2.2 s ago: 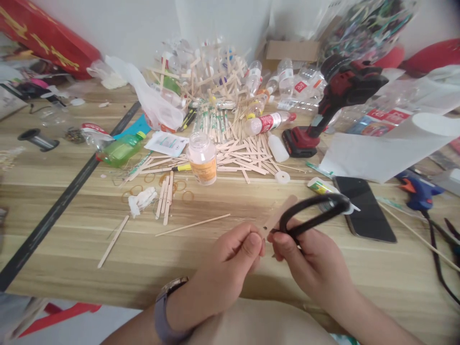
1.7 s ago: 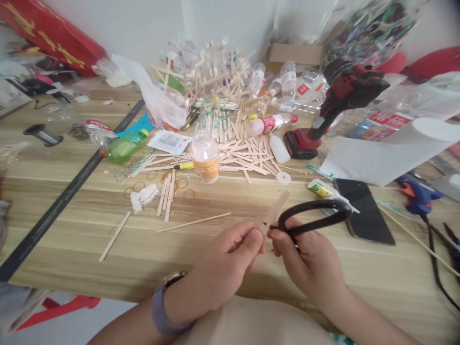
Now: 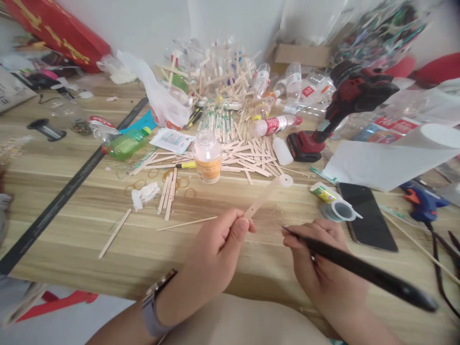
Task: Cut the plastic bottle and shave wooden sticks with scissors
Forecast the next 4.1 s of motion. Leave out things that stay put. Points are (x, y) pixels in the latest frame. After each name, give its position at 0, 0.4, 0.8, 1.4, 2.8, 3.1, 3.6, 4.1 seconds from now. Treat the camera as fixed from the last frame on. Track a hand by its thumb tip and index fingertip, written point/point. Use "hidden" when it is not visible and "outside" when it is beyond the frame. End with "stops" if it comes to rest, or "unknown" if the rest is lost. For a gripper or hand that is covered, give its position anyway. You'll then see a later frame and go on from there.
black-handled scissors: (341, 259) (304, 234) (303, 238) (308, 273) (337, 257) (342, 292) (301, 235) (273, 207)
flat wooden stick with a hole: (257, 204) (263, 210) (266, 215) (273, 219) (293, 247) (293, 252) (232, 211) (222, 222)
left hand: (247, 216)/(252, 235) (249, 226)/(253, 235) (245, 216)/(255, 235) (258, 225)/(258, 255) (273, 243)/(267, 280) (275, 251)/(266, 284) (230, 222)/(241, 226) (213, 223)/(202, 258)
right hand: (286, 234)/(280, 235) (270, 229)/(267, 235) (272, 231)/(264, 233) (276, 234)/(271, 233) (285, 259)/(276, 276) (283, 257)/(279, 268) (277, 225)/(275, 222) (265, 209)/(274, 215)

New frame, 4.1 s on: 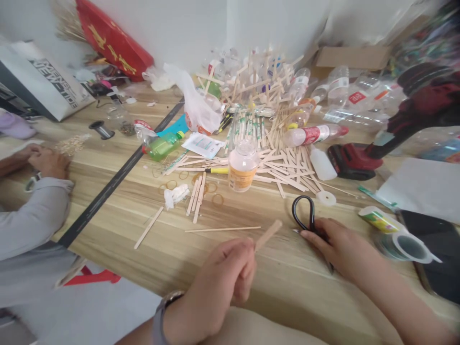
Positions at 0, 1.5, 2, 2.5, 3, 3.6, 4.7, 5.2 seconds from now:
black-handled scissors: (310, 228) (323, 246) stops
flat wooden stick with a hole: (263, 240) (357, 282) outside (258, 344) outside (299, 247) (288, 239) (294, 245)
thin round wooden skewer: (223, 229) (231, 227) (211, 265) (219, 279) (230, 278) (252, 256) (270, 256) (274, 264)
left hand: (254, 239)/(241, 275) (221, 231)/(221, 237) (205, 277)/(207, 277) (212, 290)/(212, 291) (226, 292)/(228, 275) (244, 264)/(258, 259) (264, 260)/(271, 277) (268, 265)/(277, 281)
right hand: (303, 230)/(313, 237) (329, 276)/(331, 287) outside outside outside (300, 263)/(298, 253) (296, 242)/(278, 240) (299, 252)/(278, 246)

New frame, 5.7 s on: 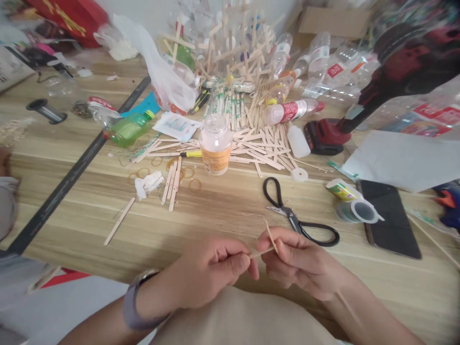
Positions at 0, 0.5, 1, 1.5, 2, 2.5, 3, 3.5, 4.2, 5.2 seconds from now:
flat wooden stick with a hole: (272, 241) (284, 248) (270, 213) (265, 214) (266, 247) (263, 238) (261, 226) (260, 215) (262, 219) (262, 221)
thin round wooden skewer: (253, 255) (261, 262) (254, 229) (247, 232) (254, 239) (260, 246) (256, 238) (181, 245) (181, 253) (260, 232)
left hand: (252, 256)/(251, 284) (268, 260)/(255, 294) (245, 231)/(239, 251) (249, 234)/(260, 236) (266, 245)/(264, 268) (257, 241)/(252, 263) (253, 239)/(246, 257) (245, 233)/(252, 239) (253, 230)/(249, 247) (258, 229)/(254, 251)
right hand: (277, 245)/(260, 251) (289, 249)/(273, 267) (275, 220)/(253, 217) (269, 235)/(258, 198) (271, 252)/(241, 249) (266, 250)/(239, 233) (265, 235)/(240, 214) (270, 237)/(255, 204) (272, 230)/(252, 202) (271, 237)/(249, 209)

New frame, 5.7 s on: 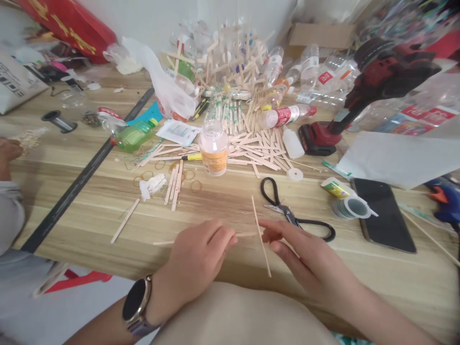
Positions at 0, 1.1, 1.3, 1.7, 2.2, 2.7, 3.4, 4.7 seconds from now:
flat wooden stick with a hole: (261, 236) (239, 185) (242, 213) (241, 235) (256, 230) (256, 247) (266, 237) (259, 249)
thin round wooden skewer: (237, 236) (259, 208) (270, 223) (255, 235) (272, 244) (265, 242) (355, 254) (266, 250)
left hand: (230, 237)/(229, 242) (254, 200)/(258, 203) (221, 196)/(230, 196) (248, 233)/(253, 228) (257, 241)/(258, 251) (267, 242)/(272, 243) (262, 248)/(268, 249) (267, 256)/(258, 262)
right hand: (270, 241)/(255, 226) (260, 224)/(247, 222) (278, 230)/(265, 220) (286, 246)/(262, 231) (287, 247)/(272, 247) (286, 251)/(271, 243) (282, 249)/(271, 260) (290, 251)/(270, 252)

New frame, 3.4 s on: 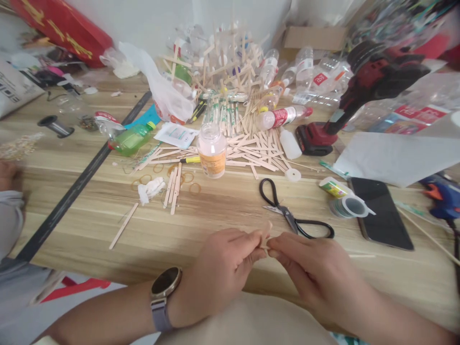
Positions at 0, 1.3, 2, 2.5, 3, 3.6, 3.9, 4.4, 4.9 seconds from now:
flat wooden stick with a hole: (267, 240) (261, 252) (270, 243) (239, 207) (243, 185) (238, 184) stops
thin round wooden skewer: (356, 256) (267, 253) (262, 255) (264, 237) (233, 198) (207, 198) stops
plain flat wooden stick: hidden hidden hidden hidden hidden (266, 157) (263, 164) (263, 169) (240, 233)
left hand: (264, 251)/(269, 251) (268, 258)/(259, 265) (263, 257)/(260, 265) (236, 214)/(239, 210) (234, 232)/(239, 219) (216, 219)/(218, 211) (225, 222)/(228, 217) (227, 223)/(230, 215) (225, 233)/(223, 247)
right hand: (283, 251)/(272, 262) (292, 253)/(271, 254) (271, 246)/(281, 277) (274, 247)/(286, 272) (261, 201)/(261, 211) (270, 164)/(274, 165) (269, 168)/(272, 173) (271, 169)/(272, 179) (255, 227)/(264, 240)

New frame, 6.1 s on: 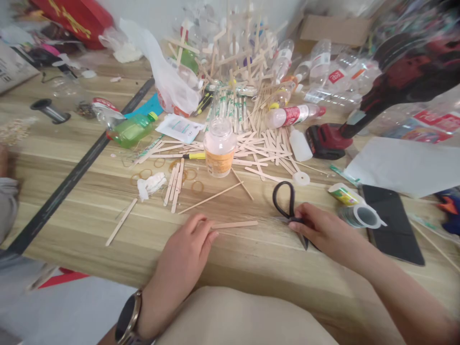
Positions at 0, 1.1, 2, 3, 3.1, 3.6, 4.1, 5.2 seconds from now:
black-handled scissors: (296, 217) (255, 227) (256, 225) (257, 227) (257, 227) (256, 227) (256, 226) (247, 223)
plain flat wooden stick: (234, 225) (234, 232) (237, 233) (236, 233) (235, 233) (236, 232) (236, 232) (233, 235)
left hand: (214, 231)/(216, 226) (229, 254)/(229, 234) (232, 263)/(234, 249) (236, 265)/(232, 256) (236, 265)/(231, 255) (235, 265)/(232, 256) (233, 264)/(232, 256) (228, 264)/(227, 260)
right hand: (290, 221)/(298, 224) (264, 231)/(260, 233) (258, 228)/(258, 231) (262, 230)/(260, 232) (261, 230)/(260, 232) (268, 231)/(260, 231) (263, 229)/(258, 230) (263, 222)/(254, 230)

